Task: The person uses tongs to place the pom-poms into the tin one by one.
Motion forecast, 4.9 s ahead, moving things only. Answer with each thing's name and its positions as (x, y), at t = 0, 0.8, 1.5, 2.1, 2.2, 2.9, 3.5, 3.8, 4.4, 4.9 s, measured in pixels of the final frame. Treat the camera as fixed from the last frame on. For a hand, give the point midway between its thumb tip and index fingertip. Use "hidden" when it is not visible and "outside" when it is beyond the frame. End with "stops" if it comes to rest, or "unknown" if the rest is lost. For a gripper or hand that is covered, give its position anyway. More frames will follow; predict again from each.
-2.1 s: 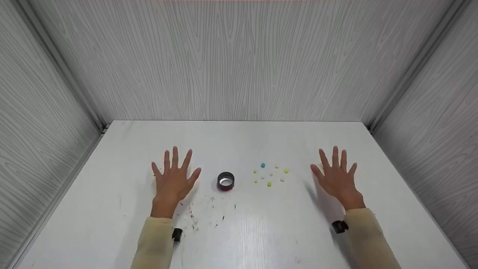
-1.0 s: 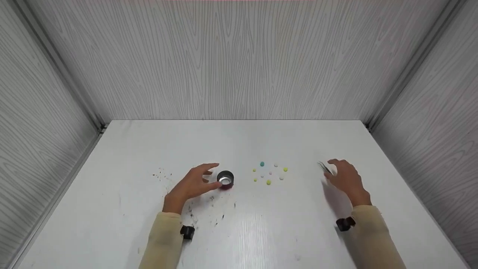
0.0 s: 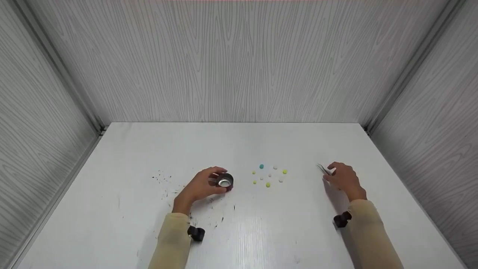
metal tweezers: (325, 170) (325, 170) (308, 166) (290, 162) (289, 162) (284, 173) (283, 176) (282, 178) (281, 180) (283, 183)
right hand: (323, 169) (323, 170) (306, 164) (286, 159) (284, 160) (281, 170) (279, 174) (277, 175) (277, 177) (279, 180)

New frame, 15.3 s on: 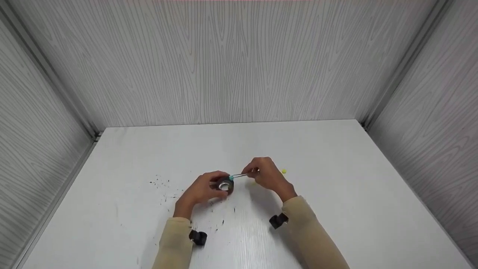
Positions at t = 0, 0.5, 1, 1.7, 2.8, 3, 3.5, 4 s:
metal tweezers: (246, 174) (244, 177) (244, 177) (255, 169) (274, 169) (278, 169) (286, 167) (290, 168)
blue pom-pom: (231, 177) (230, 181) (223, 185) stops
right hand: (243, 170) (241, 172) (241, 172) (249, 167) (268, 166) (273, 167) (280, 166) (285, 166)

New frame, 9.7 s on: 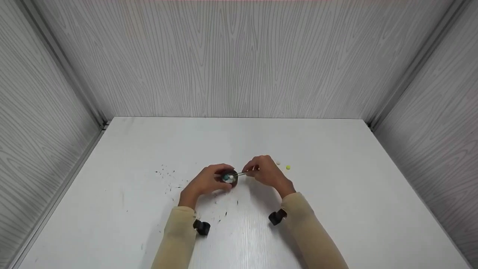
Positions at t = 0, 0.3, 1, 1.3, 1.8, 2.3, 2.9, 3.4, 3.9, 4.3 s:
metal tweezers: (246, 173) (243, 174) (247, 171) (259, 166) (272, 163) (284, 162) (295, 162) (301, 164) stops
right hand: (241, 169) (237, 170) (243, 168) (253, 163) (267, 160) (279, 159) (291, 160) (297, 162) stops

